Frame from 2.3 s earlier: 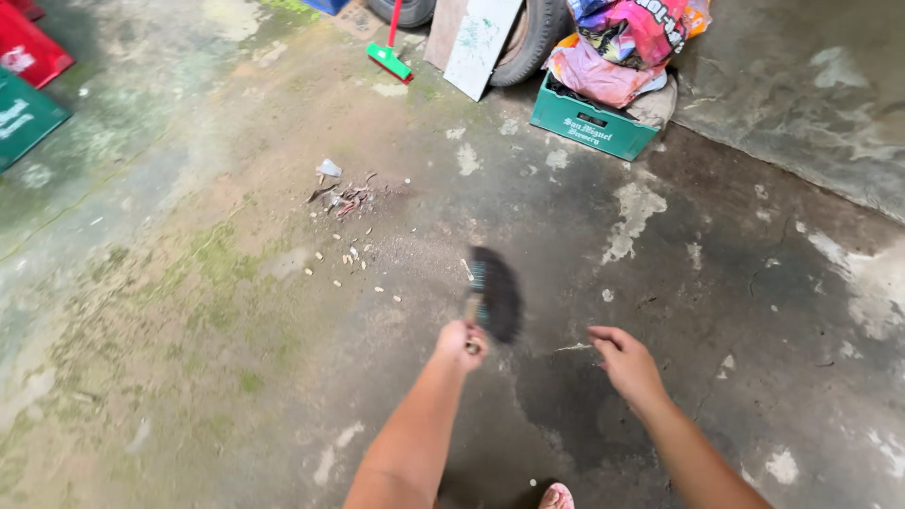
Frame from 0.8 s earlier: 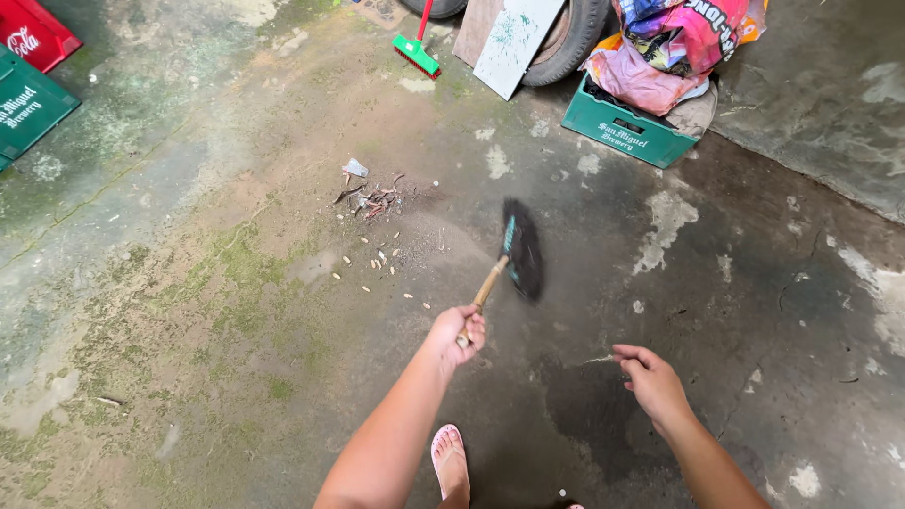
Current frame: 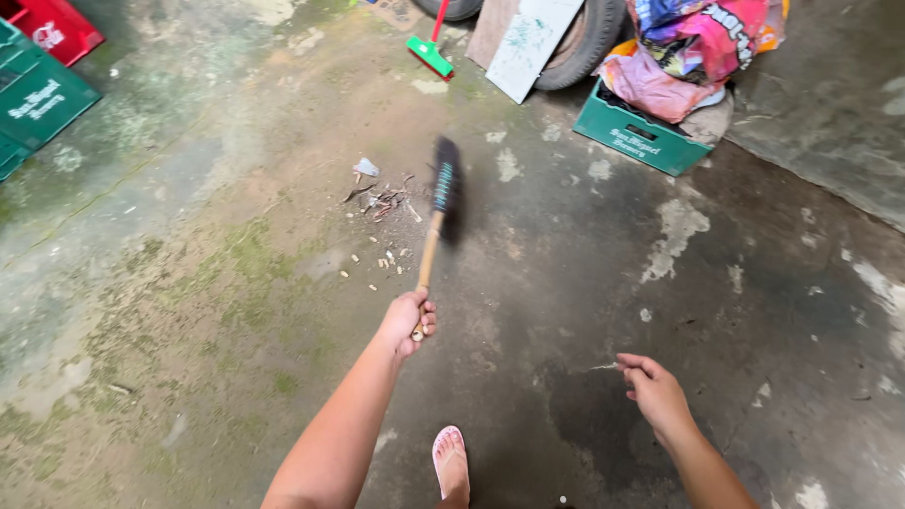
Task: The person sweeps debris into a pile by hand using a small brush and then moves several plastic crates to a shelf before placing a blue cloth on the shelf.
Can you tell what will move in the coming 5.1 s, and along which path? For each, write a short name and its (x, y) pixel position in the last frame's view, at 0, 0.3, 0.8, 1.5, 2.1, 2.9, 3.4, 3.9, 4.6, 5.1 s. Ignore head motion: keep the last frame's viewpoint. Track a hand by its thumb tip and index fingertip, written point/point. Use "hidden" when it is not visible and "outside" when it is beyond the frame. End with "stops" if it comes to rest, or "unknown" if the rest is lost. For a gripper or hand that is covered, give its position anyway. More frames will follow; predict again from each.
black-bristled broom with wooden handle: (441, 206) (454, 293) (352, 235) (296, 290) (248, 346) (211, 271) (312, 234) (206, 186) (333, 195) (372, 176)
left hand: (424, 292)/(424, 298) (405, 323)/(403, 327) (344, 306)/(342, 315) (282, 355)/(281, 358) (294, 344)/(277, 344) (244, 299)/(244, 298) (325, 261)/(326, 258) (258, 211)/(250, 205) (318, 232)/(321, 236) (367, 216)/(365, 223)
right hand: (629, 370)/(617, 359) (600, 348)/(590, 338) (595, 354)/(583, 344) (556, 338)/(544, 330) (519, 298)/(509, 293) (522, 243)/(511, 238) (499, 248)/(490, 245) (469, 229)/(462, 226) (482, 256)/(475, 249) (533, 323)/(526, 315)

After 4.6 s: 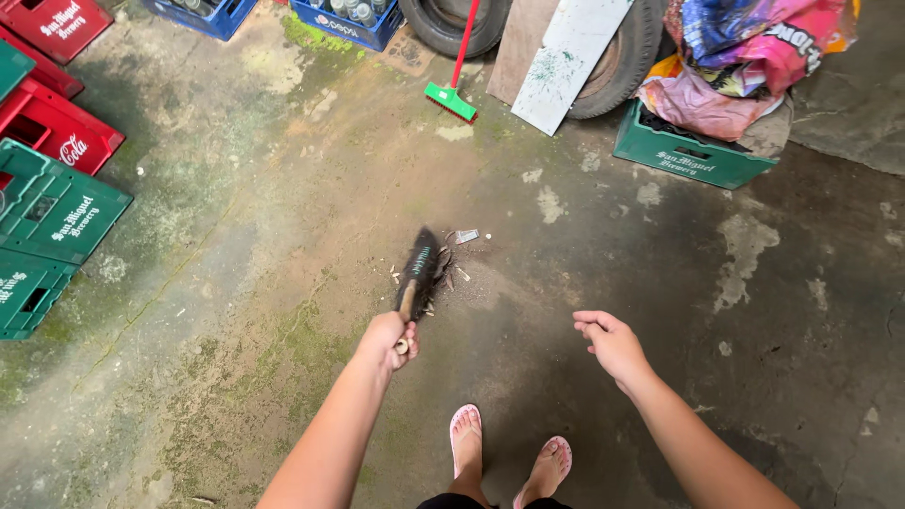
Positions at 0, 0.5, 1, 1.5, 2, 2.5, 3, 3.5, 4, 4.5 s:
black-bristled broom with wooden handle: (417, 277) (463, 259) (488, 283) (423, 289) (507, 291) (504, 294) (464, 243) (476, 221) (555, 251) (516, 279)
left hand: (407, 319)/(412, 322) (462, 300)/(463, 310) (458, 303)/(464, 298) (406, 313)/(407, 315) (466, 318)/(468, 320) (481, 334)/(483, 337) (474, 350)/(472, 352) (474, 368)/(458, 361) (407, 383)/(401, 375) (358, 432)/(354, 426)
right hand: (589, 327)/(576, 319) (659, 397)/(645, 385) (709, 462)/(694, 446) (669, 402)/(653, 388) (715, 405)/(697, 391) (786, 418)/(767, 404) (578, 368)/(565, 356) (459, 328)/(452, 339) (594, 309)/(597, 320) (518, 326)/(520, 325)

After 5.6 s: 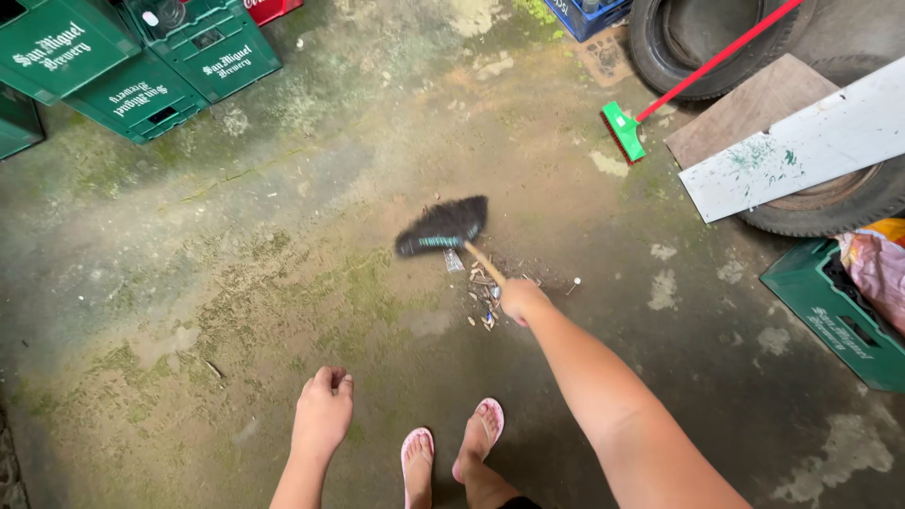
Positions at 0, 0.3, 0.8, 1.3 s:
black-bristled broom with wooden handle: (457, 238) (499, 282) (562, 298) (601, 325)
left hand: (345, 375)/(338, 372) (345, 367)/(339, 364) (412, 333)/(404, 324) (450, 331)/(444, 313)
right hand: (518, 310)/(516, 307) (579, 352)/(577, 352) (638, 419)/(632, 415) (634, 493)/(628, 487)

